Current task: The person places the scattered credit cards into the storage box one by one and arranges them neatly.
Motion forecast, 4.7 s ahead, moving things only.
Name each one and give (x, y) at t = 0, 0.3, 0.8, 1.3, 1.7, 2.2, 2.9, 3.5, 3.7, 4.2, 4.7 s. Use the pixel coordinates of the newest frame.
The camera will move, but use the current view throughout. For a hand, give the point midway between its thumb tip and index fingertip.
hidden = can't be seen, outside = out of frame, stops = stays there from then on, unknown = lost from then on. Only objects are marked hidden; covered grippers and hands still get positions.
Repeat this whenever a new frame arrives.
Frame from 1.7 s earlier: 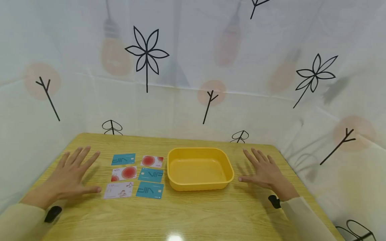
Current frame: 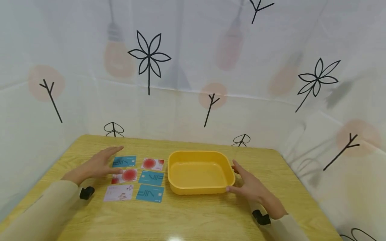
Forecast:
teal VIP card: (124, 161) (124, 161) (124, 161) (125, 161) (126, 161) (126, 160) (126, 160) (126, 161) (126, 161) (125, 160) (134, 158)
left hand: (128, 160) (128, 159) (128, 158) (128, 161) (129, 162) (128, 163) (130, 162) (131, 163) (131, 163) (130, 161) (139, 160)

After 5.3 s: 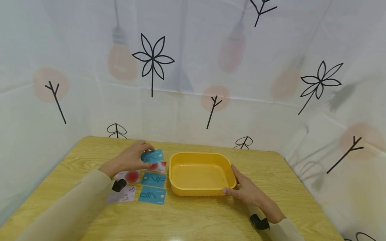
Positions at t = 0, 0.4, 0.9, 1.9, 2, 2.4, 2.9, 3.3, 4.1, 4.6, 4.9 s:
teal VIP card: (152, 157) (165, 159) (177, 162) (195, 164) (197, 164) (202, 165) (207, 166) (208, 167) (212, 173) stops
left hand: (158, 160) (171, 161) (183, 163) (201, 165) (202, 165) (207, 166) (211, 167) (213, 168) (218, 174) stops

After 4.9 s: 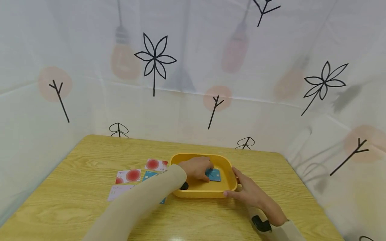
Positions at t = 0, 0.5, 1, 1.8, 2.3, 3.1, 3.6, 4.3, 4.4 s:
left hand: (217, 177) (216, 177) (217, 174) (203, 163) (193, 169) (171, 164) (166, 164) (163, 166) (163, 166)

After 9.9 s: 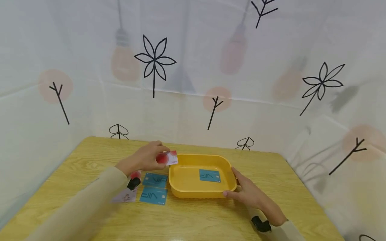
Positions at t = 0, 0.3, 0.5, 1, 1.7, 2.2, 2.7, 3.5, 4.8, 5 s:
white card with red circle: (167, 158) (174, 160) (177, 161) (184, 162) (190, 169) (190, 173) stops
left hand: (173, 160) (180, 162) (183, 162) (189, 164) (196, 171) (195, 174) (196, 176) (195, 177) (184, 171) (177, 170)

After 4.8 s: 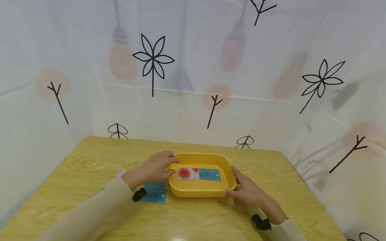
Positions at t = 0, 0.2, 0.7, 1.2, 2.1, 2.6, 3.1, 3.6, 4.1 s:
left hand: (183, 169) (176, 168) (162, 172) (148, 175) (133, 178) stops

